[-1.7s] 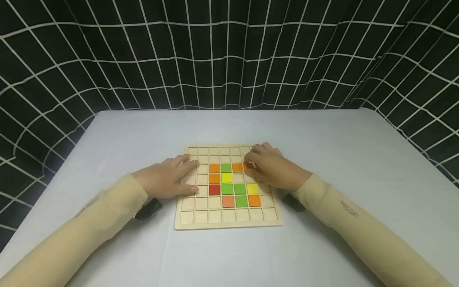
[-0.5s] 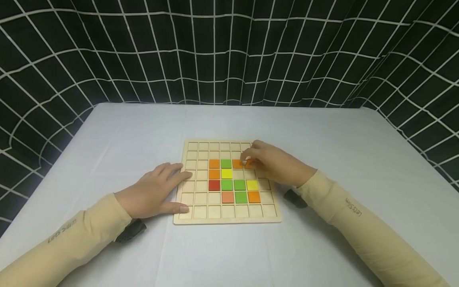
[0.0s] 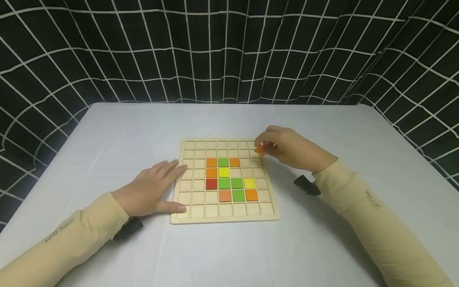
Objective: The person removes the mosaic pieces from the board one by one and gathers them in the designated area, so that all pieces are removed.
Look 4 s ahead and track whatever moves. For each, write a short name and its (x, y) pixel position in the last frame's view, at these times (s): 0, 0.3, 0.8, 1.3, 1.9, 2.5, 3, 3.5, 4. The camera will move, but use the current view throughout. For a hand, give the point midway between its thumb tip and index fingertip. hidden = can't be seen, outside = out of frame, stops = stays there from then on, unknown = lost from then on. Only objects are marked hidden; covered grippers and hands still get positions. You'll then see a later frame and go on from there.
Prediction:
orange square tile: (259, 149) (270, 146) (280, 149) (281, 154) (278, 156) stops
right hand: (265, 151) (277, 147) (284, 152) (287, 157) (280, 154) (255, 183) (250, 187) (254, 191) (252, 190)

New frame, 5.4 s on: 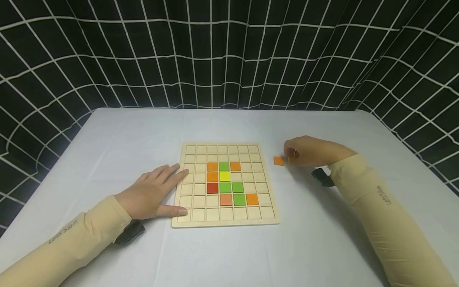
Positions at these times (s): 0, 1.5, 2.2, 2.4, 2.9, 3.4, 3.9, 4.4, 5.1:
orange square tile: (252, 199) (252, 199) (252, 199) (251, 199) (253, 197) (254, 191) (279, 165) (278, 170) (279, 172)
right hand: (295, 160) (260, 192) (255, 201) (255, 202) (255, 203) (260, 197) (285, 170) (285, 171) (286, 174)

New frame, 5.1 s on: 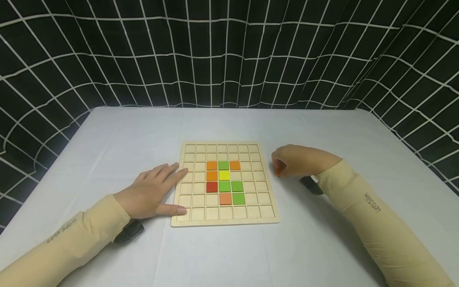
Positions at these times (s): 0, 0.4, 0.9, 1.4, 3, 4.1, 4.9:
green square tile: (237, 186) (237, 186) (237, 186) (237, 186) (236, 187) (239, 185) (247, 178)
right hand: (286, 173) (286, 159) (274, 165) (251, 185) (240, 191) (244, 191) (251, 184)

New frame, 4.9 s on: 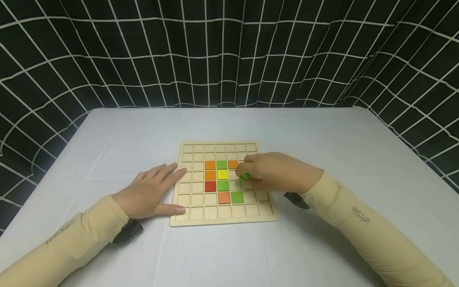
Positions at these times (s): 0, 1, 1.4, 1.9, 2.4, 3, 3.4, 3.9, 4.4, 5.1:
green square tile: (245, 177) (262, 168) (270, 166) (283, 165) (288, 167) (288, 170) stops
right hand: (249, 183) (266, 175) (274, 172) (286, 170) (295, 169) (298, 171) (299, 171) (293, 167) (271, 164) (250, 189)

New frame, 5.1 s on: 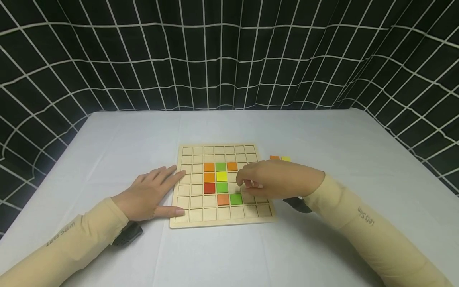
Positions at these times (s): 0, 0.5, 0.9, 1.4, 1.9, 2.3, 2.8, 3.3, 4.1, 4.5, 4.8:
green square tile: (236, 199) (235, 200) (236, 199) (236, 198) (237, 198) (237, 197) (238, 197) (240, 193) (248, 184) (253, 176) (260, 171)
right hand: (249, 190) (241, 201) (242, 203) (241, 202) (241, 204) (243, 203) (243, 203) (245, 201) (255, 189) (259, 183) (266, 175)

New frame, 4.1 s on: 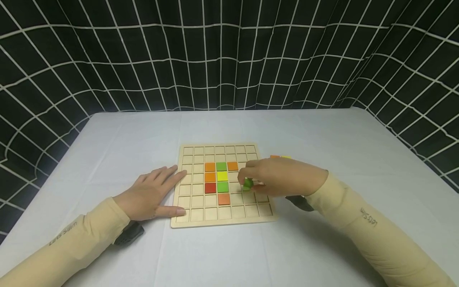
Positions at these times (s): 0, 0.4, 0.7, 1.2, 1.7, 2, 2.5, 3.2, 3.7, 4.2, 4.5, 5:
green square tile: (248, 183) (253, 176) (260, 170) (271, 161) (284, 154) (289, 154) (298, 155) (297, 159) stops
right hand: (255, 189) (259, 183) (267, 175) (276, 166) (288, 156) (294, 156) (303, 158) (305, 160) (304, 160) (304, 160) (304, 160) (299, 154)

